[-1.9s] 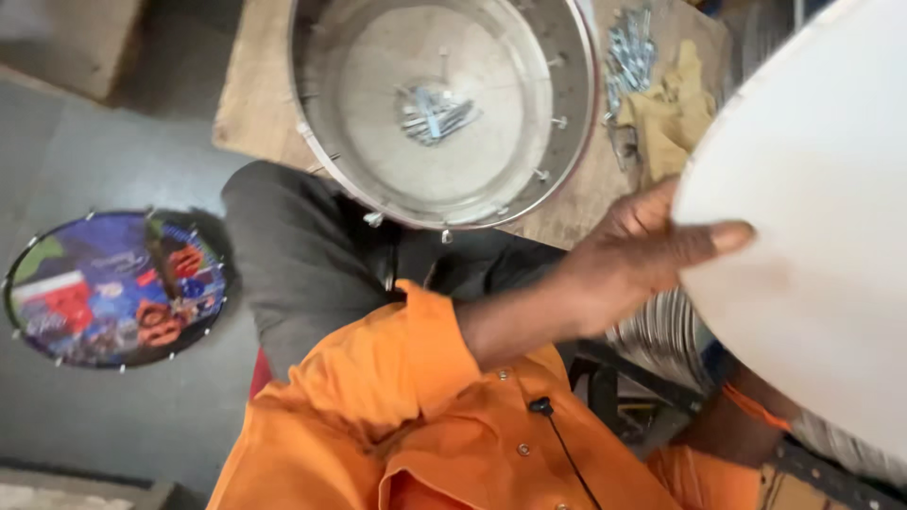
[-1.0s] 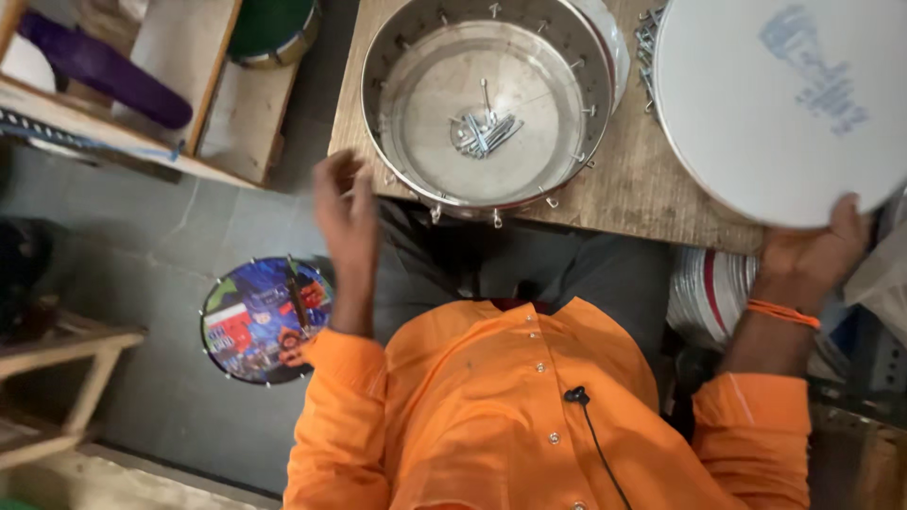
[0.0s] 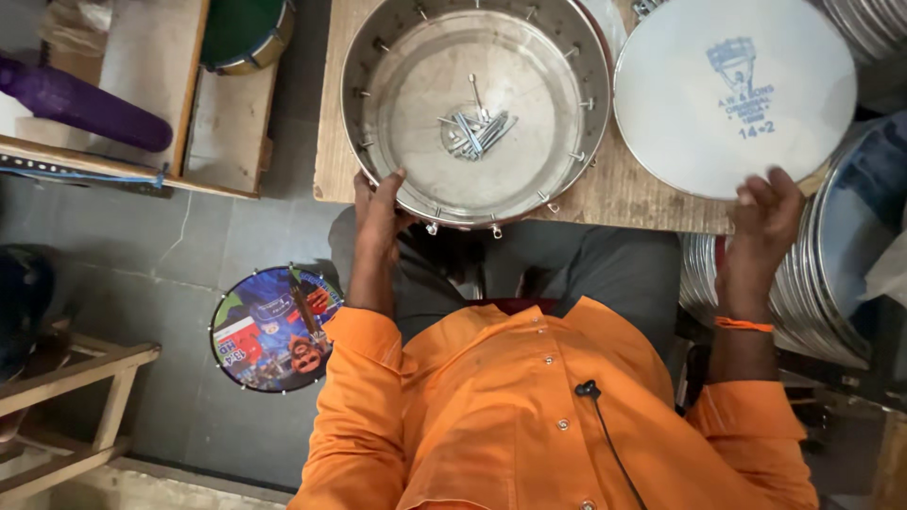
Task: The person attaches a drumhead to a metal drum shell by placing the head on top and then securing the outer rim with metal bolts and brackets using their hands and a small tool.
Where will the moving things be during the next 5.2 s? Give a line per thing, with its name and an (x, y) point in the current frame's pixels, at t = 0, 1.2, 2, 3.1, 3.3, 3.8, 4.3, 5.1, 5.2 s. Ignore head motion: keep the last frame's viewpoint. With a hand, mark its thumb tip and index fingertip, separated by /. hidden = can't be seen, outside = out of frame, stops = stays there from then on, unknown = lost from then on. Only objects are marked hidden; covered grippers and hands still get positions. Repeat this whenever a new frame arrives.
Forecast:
steel drum shell: (475, 99) (472, 58) outside (575, 40) (593, 42) (428, 50) (392, 114) (384, 130) (385, 128)
white drumhead with blue stamp: (734, 93) (755, 89) stops
dark red drum hoop: (479, 105) (440, 71) outside outside (781, 11) outside (332, 88) (383, 148) (381, 148)
bunch of steel bolts: (476, 132) (450, 104) hidden hidden hidden (589, 85) stops
left hand: (398, 171)/(378, 160) (356, 87)/(299, 35) outside (431, 100)/(450, 90) (440, 99)/(455, 87) (410, 146)/(443, 136) (221, 191)/(265, 167) (245, 168)/(240, 140) (236, 156)/(238, 135)
right hand: (736, 196)/(769, 171) (451, 194)/(472, 186) (681, 24)/(643, 44) (738, 41)/(698, 31) (766, 44)/(722, 28) (506, 37)/(470, 50) (347, 238)/(364, 218) (603, 173)/(605, 157) (597, 200)/(599, 177)

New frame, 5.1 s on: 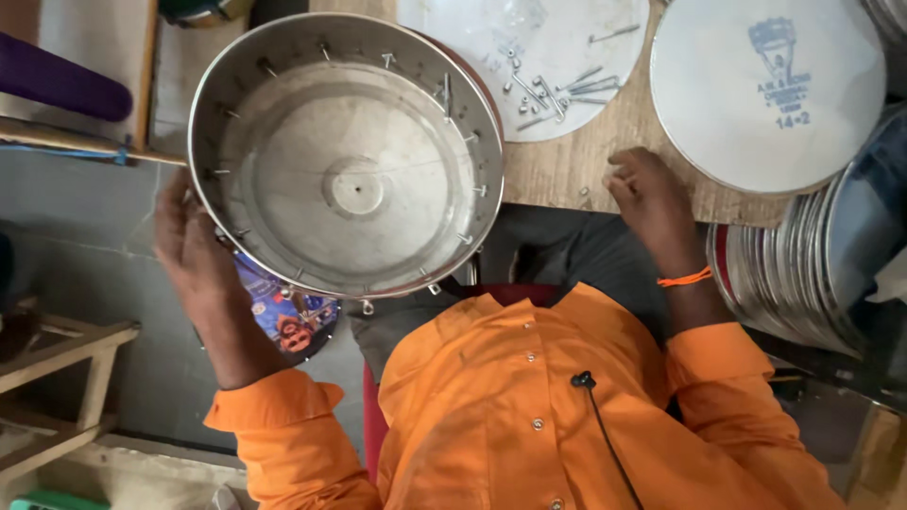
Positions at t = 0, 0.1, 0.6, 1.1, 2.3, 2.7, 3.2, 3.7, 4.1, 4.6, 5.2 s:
steel drum shell: (346, 156) (349, 152) (333, 170) (341, 165) (394, 225) (389, 187) (419, 158) (419, 165) (405, 169) stops
white drumhead with blue stamp: (767, 82) (767, 82) (767, 82) (767, 82) (767, 82) (767, 82) (767, 82) (748, 84) (756, 82) (798, 84) (827, 110)
dark red drum hoop: (354, 159) (351, 159) hidden hidden (435, 196) hidden hidden hidden hidden (395, 134) (246, 183)
left hand: (197, 203)/(189, 167) (182, 193)/(185, 163) (226, 255)/(199, 210) (248, 261)/(219, 216) (315, 232)/(275, 197) (291, 239)/(269, 200) (286, 209)/(275, 191) (262, 198)/(284, 192) (294, 189)/(295, 192) (257, 167)/(254, 170) (186, 166)/(185, 113)
right hand: (600, 179)/(602, 160) (595, 203)/(596, 177) (592, 116)/(590, 102) (513, 130)/(508, 124) (443, 201)/(425, 188) (593, 73)/(595, 64) (695, 139)/(704, 128) (789, 201)/(764, 189) (793, 165)/(771, 157) (819, 186)/(812, 172) (843, 227)/(823, 211)

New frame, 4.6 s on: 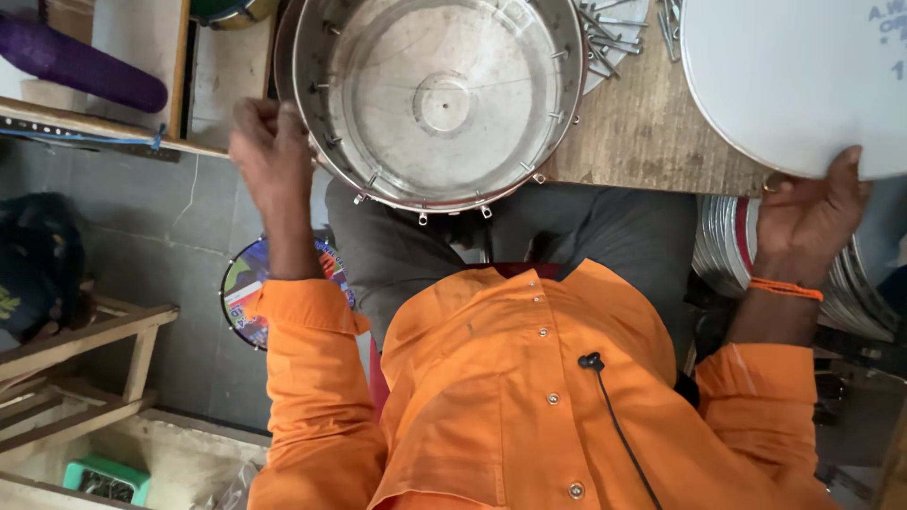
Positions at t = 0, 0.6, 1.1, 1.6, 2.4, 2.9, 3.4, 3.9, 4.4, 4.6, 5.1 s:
white drumhead with blue stamp: (836, 35) (861, 53) (550, 61) (451, 76) (441, 88) stops
dark red drum hoop: (422, 82) (280, 107) (75, 144) (149, 138) (434, 71) (437, 77) (448, 86) (450, 83) stops
left hand: (289, 105)/(286, 108) (228, 57)/(230, 9) (42, 333)/outside (124, 358)/(75, 400) (270, 77)/(274, 66) (288, 84)/(279, 72) (293, 77)/(289, 94) (296, 73)/(283, 84) (299, 80)/(286, 81) (300, 80)/(292, 93) (293, 87)/(281, 92)
right hand: (853, 148)/(847, 137) (877, 188)/(856, 173) (661, 132)/(643, 118) (557, 118)/(614, 55) (603, 60)/(601, 18) (596, 61)/(596, 22) (593, 64)/(598, 57) (603, 55)/(612, 57) (588, 45)/(600, 54) (584, 47)/(591, 51) (612, 51)/(625, 58)

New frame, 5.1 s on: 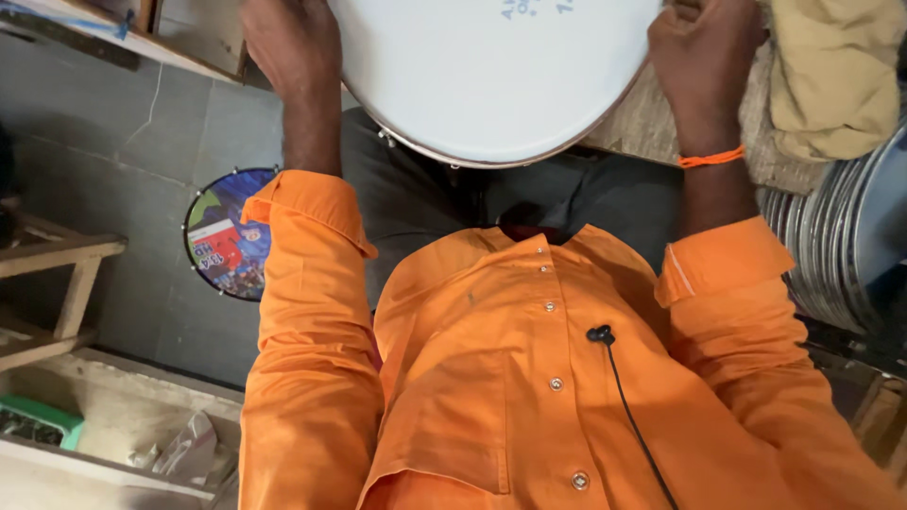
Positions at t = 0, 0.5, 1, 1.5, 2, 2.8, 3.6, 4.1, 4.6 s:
dark red drum hoop: (493, 20) (489, 23) (498, 30) (512, 29) (482, 38) stops
steel bolt with rim bracket: hidden (388, 151) (388, 151) (395, 148) (377, 136) (349, 142) (352, 139) (359, 141) (375, 132)
left hand: outside outside/(318, 11) (296, 3)/(294, 21) (411, 160)/(395, 153) (391, 138)/(379, 131) (380, 143)/(364, 134) (378, 139)/(365, 136) (386, 148)/(358, 126) (385, 172)/(377, 139)
right hand: (682, 18)/(697, 27) (663, 21)/outside (676, 17)/outside (693, 5)/outside (417, 144)/(390, 118) (360, 149)/(351, 122) (370, 147)/(362, 119) (384, 164)/(337, 108) (385, 151)/(345, 113)

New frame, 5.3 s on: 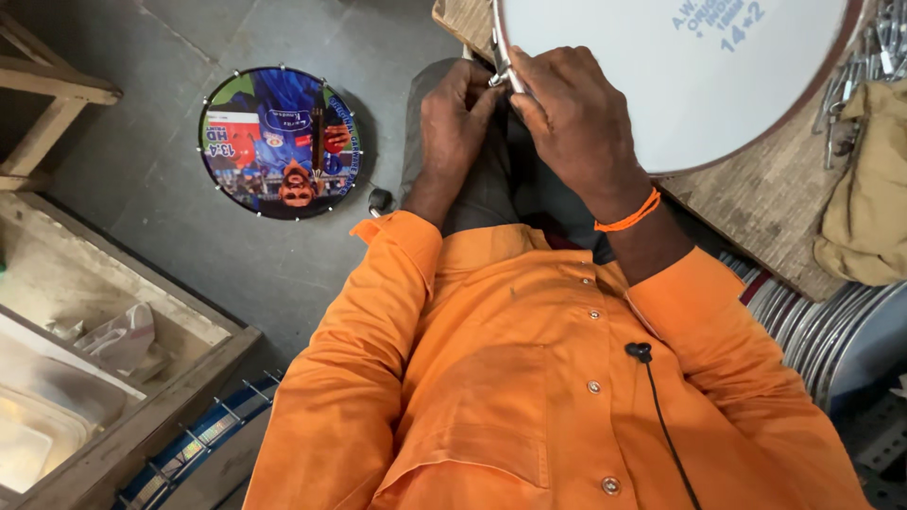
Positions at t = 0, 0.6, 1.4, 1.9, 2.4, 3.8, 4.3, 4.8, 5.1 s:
steel drum shell: (669, 42) (669, 42) (669, 42) (669, 42) (669, 42) (669, 42) (644, 18) (653, 15) (664, 8)
white drumhead with blue stamp: (675, 31) (675, 31) (675, 31) (675, 31) (675, 31) (675, 31) (645, 10) (652, 8) (662, 3)
dark red drum hoop: (675, 31) (675, 31) (675, 31) (675, 31) (675, 31) (675, 31) (656, 9) (661, 7) (667, 1)
steel bolt with rim bracket: (497, 79) (497, 76) (496, 77) (494, 81) (492, 83) outside stops
left hand: (495, 90)/(484, 78) (490, 96)/(481, 53) (491, 94)/(479, 64) (488, 93)/(487, 67) (490, 91)/(483, 75) (464, 56)/(468, 21) outside outside outside
right hand: (514, 103)/(513, 47) (510, 103)/(510, 46) (506, 101)/(507, 44) (506, 102)/(507, 45) (506, 106)/(513, 39) outside/(693, 19) (821, 25)/(825, 27) (809, 49)/(803, 51) (813, 62)/(827, 38)

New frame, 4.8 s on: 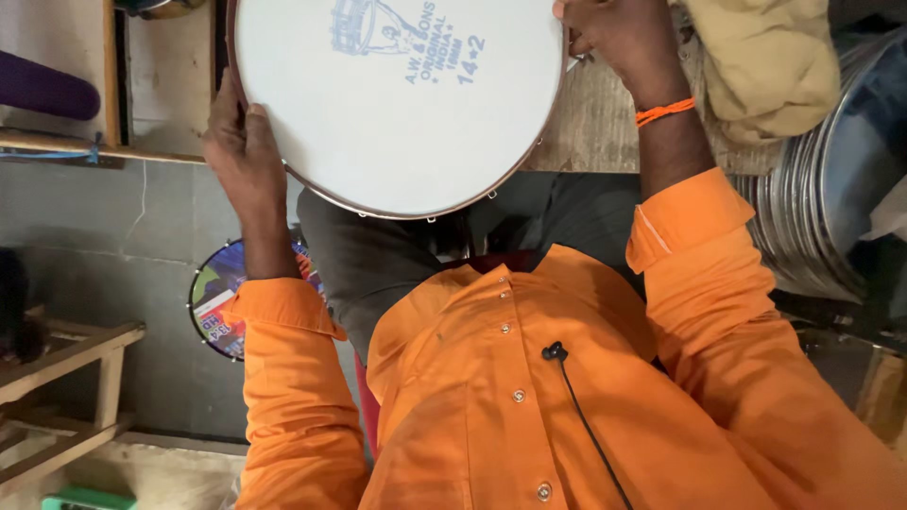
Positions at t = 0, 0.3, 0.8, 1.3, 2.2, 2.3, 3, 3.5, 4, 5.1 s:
steel drum shell: (397, 76) (396, 70) (381, 59) (394, 57) stops
white drumhead with blue stamp: (398, 68) (399, 63) (384, 54) (395, 52) stops
dark red drum hoop: (397, 68) (396, 63) (378, 53) (390, 51) stops
long steel bolt: hidden hidden (560, 67) (606, 37) (586, 112) (587, 115) (570, 114) (548, 93) (542, 97) (540, 105)
left hand: (254, 110)/(235, 63) (245, 101)/(229, 53) (206, 61)/(208, 17) (344, 88)/(325, 58) (516, 127)/(505, 126) (516, 129)/(504, 131) (516, 148)/(502, 125) (527, 130)/(520, 130) (525, 135)/(517, 133) (538, 134)/(527, 109)
right hand: (562, 4)/(565, 5) (558, 21)/outside (581, 71)/(584, 53) (617, 52)/(623, 48) (614, 82)/(617, 90) (617, 84)/(616, 95) (573, 98)/(573, 90) (550, 89)/(560, 87) (537, 103)/(549, 100) (541, 103)/(555, 103)

